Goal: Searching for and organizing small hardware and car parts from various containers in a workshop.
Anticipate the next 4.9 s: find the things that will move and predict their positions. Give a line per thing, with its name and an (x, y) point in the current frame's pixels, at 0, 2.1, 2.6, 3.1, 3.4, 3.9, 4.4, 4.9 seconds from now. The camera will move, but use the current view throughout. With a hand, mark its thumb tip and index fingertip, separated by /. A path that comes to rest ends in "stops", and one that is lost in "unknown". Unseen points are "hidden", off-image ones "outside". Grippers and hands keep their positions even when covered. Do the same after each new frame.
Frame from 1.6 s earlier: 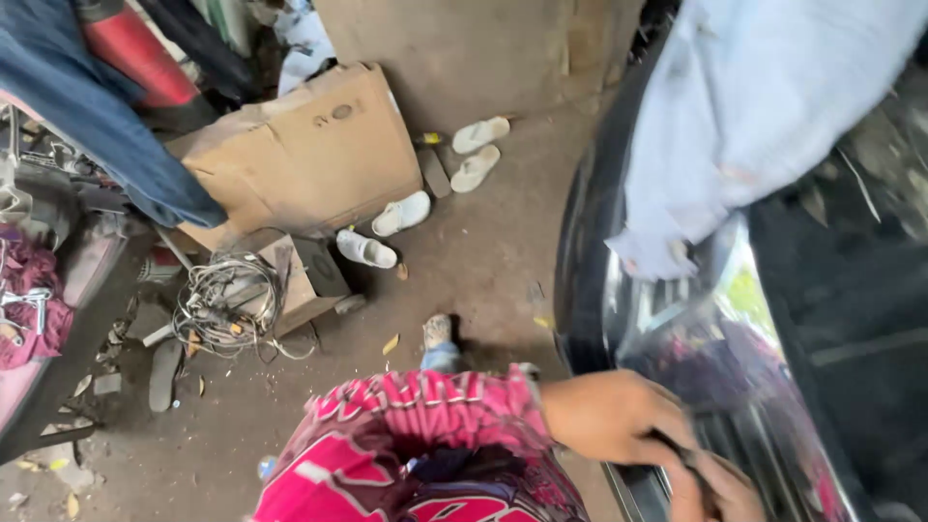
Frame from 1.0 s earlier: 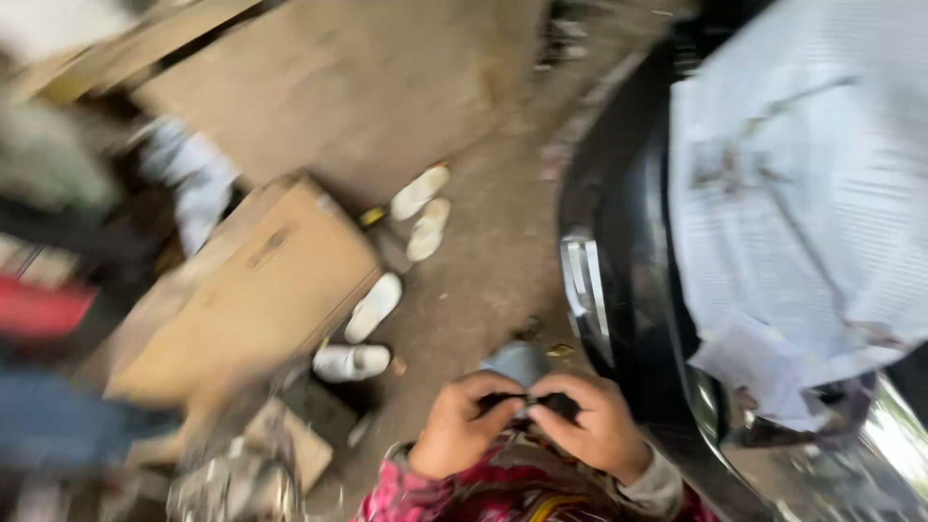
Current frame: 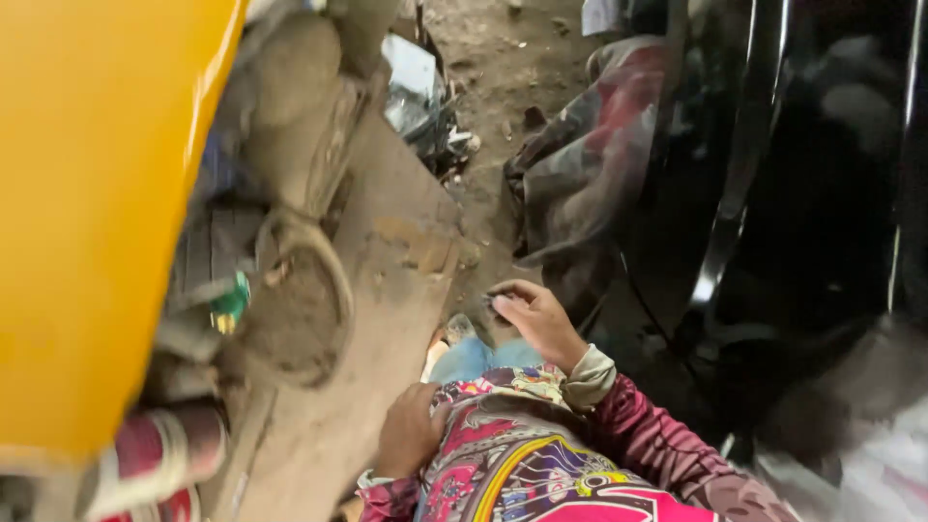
right hand: (496, 298)/(488, 293) outside outside outside outside outside outside outside

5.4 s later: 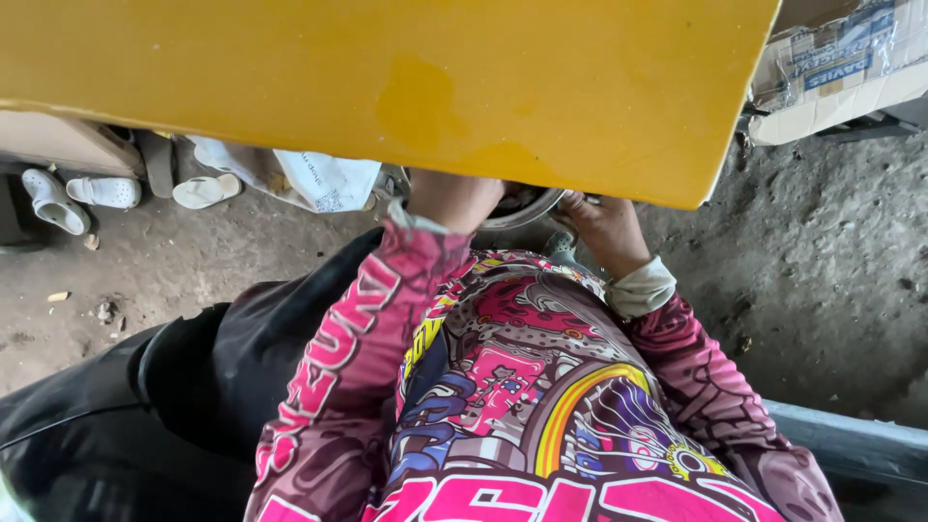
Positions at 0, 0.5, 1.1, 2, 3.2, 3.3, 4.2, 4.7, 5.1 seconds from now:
small dark metal bolt: hidden (574, 234) (571, 243) hidden hidden hidden (558, 249) (563, 246) (566, 246)
left hand: (510, 150)/(504, 112) (467, 136)/(455, 104) (479, 185)/(486, 154) (442, 218)/(440, 175) (571, 271)/(529, 204) (592, 290)/(535, 205) (486, 222)/(462, 150) (538, 257)/(483, 175) (564, 283)/(507, 207)
right hand: (564, 193)/(557, 183) (541, 220)/(536, 216) (539, 229)/(544, 206) (556, 243)/(549, 222) (568, 264)/(561, 231) (562, 265)/(554, 226) (528, 229)/(522, 211) (535, 227)/(531, 222) (553, 243)/(550, 229)

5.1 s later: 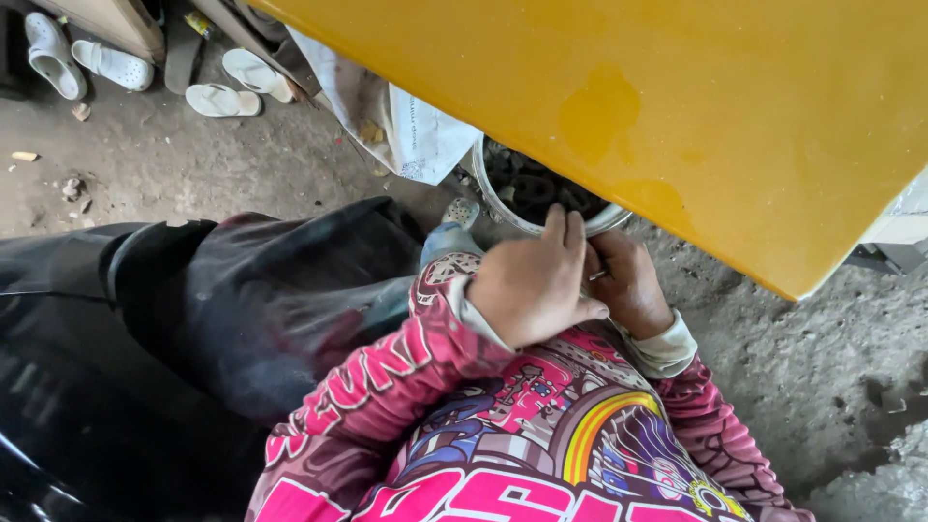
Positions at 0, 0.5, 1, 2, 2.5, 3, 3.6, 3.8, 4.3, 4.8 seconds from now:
small dark metal bolt: (596, 274) (598, 273) (590, 257) (773, 322) (874, 358) outside outside outside outside outside
left hand: (598, 309)/(566, 220) (566, 309)/(550, 221) (538, 275)/(525, 196) unknown
right hand: (584, 267)/(585, 254) (576, 242)/(578, 235) (560, 245)/(554, 228) (597, 196)/(615, 160) (850, 367)/(887, 349) outside outside outside outside outside

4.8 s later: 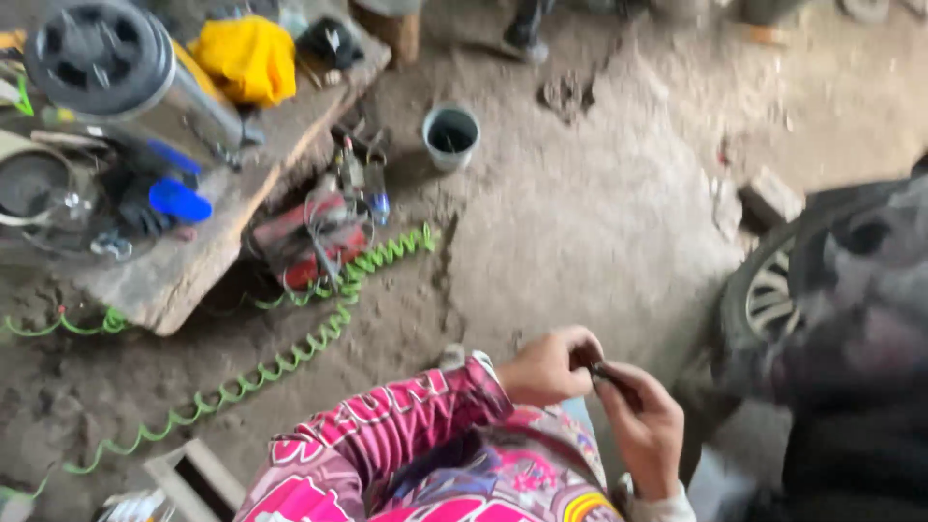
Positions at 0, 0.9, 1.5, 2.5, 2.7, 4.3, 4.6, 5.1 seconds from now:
small dark metal bolt: (599, 371) outside outside outside outside outside outside outside
left hand: (588, 375)/(598, 363) outside outside outside outside outside outside outside
right hand: (601, 383)/(603, 362) outside outside outside outside unknown

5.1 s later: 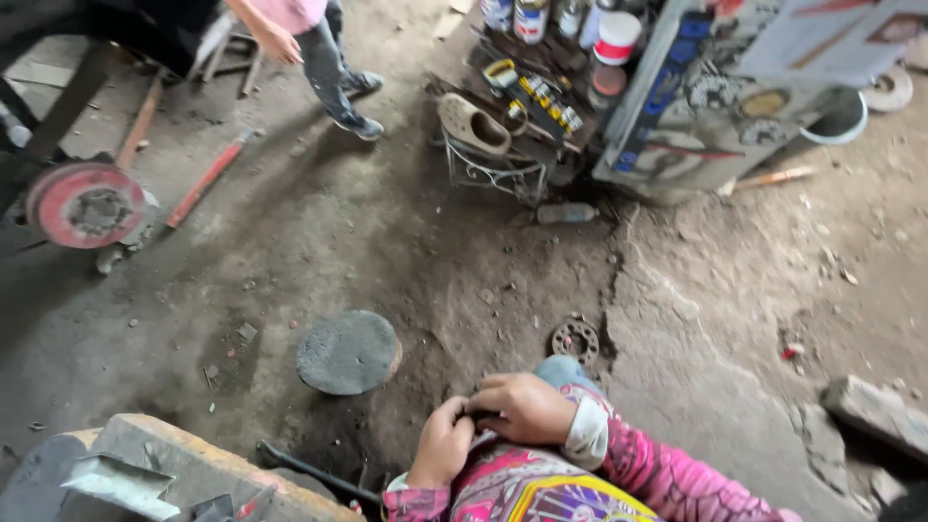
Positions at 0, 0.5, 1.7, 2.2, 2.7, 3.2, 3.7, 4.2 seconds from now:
small dark metal bolt: (473, 413) (439, 378) (326, 173) (324, 82) outside outside outside outside
left hand: (467, 415)/(478, 413) (439, 382)/(448, 378) (329, 186)/(338, 192) (325, 97)/(330, 104) outside outside outside outside
right hand: (482, 428)/(469, 411) (447, 385)/(429, 372) (328, 169)/(321, 152) (318, 73)/(318, 60) outside outside outside outside

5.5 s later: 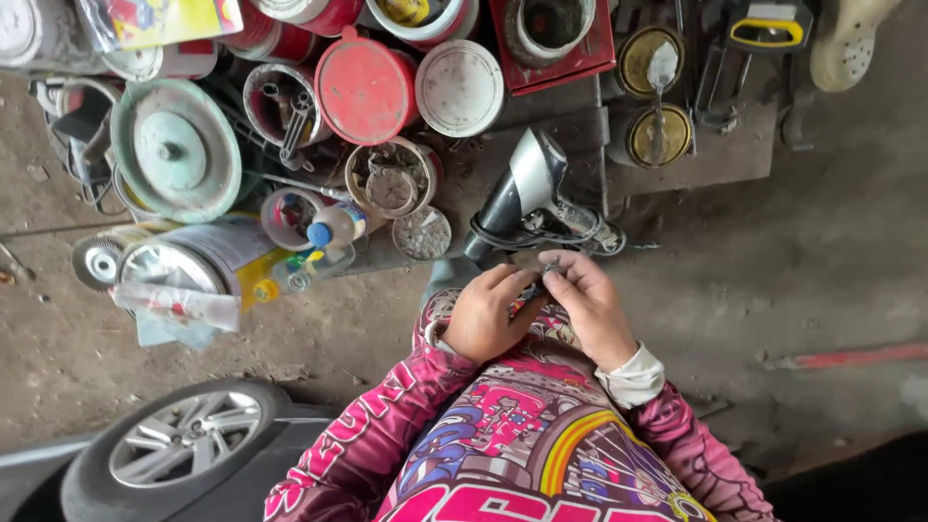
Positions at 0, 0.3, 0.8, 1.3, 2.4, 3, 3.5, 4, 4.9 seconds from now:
small dark metal bolt: (550, 271) (592, 268) (494, 247) (421, 174) hidden hidden hidden hidden (363, 253)
left hand: (540, 303)/(536, 276) (593, 328)/(584, 276) (478, 306)/(472, 271) (414, 214)/(356, 189) (406, 175)/(399, 163) (417, 144)/(418, 142) (383, 154)/(376, 153) (315, 226)/(319, 211) (363, 250)/(377, 239)
right hand: (551, 277)/(542, 263) (601, 277)/(592, 264) (493, 258)/(489, 241) (414, 183)/(419, 162) (423, 199)/(418, 182) (416, 197)/(419, 175) (404, 193)/(411, 174) (402, 192)/(408, 159) (354, 261)/(354, 246)

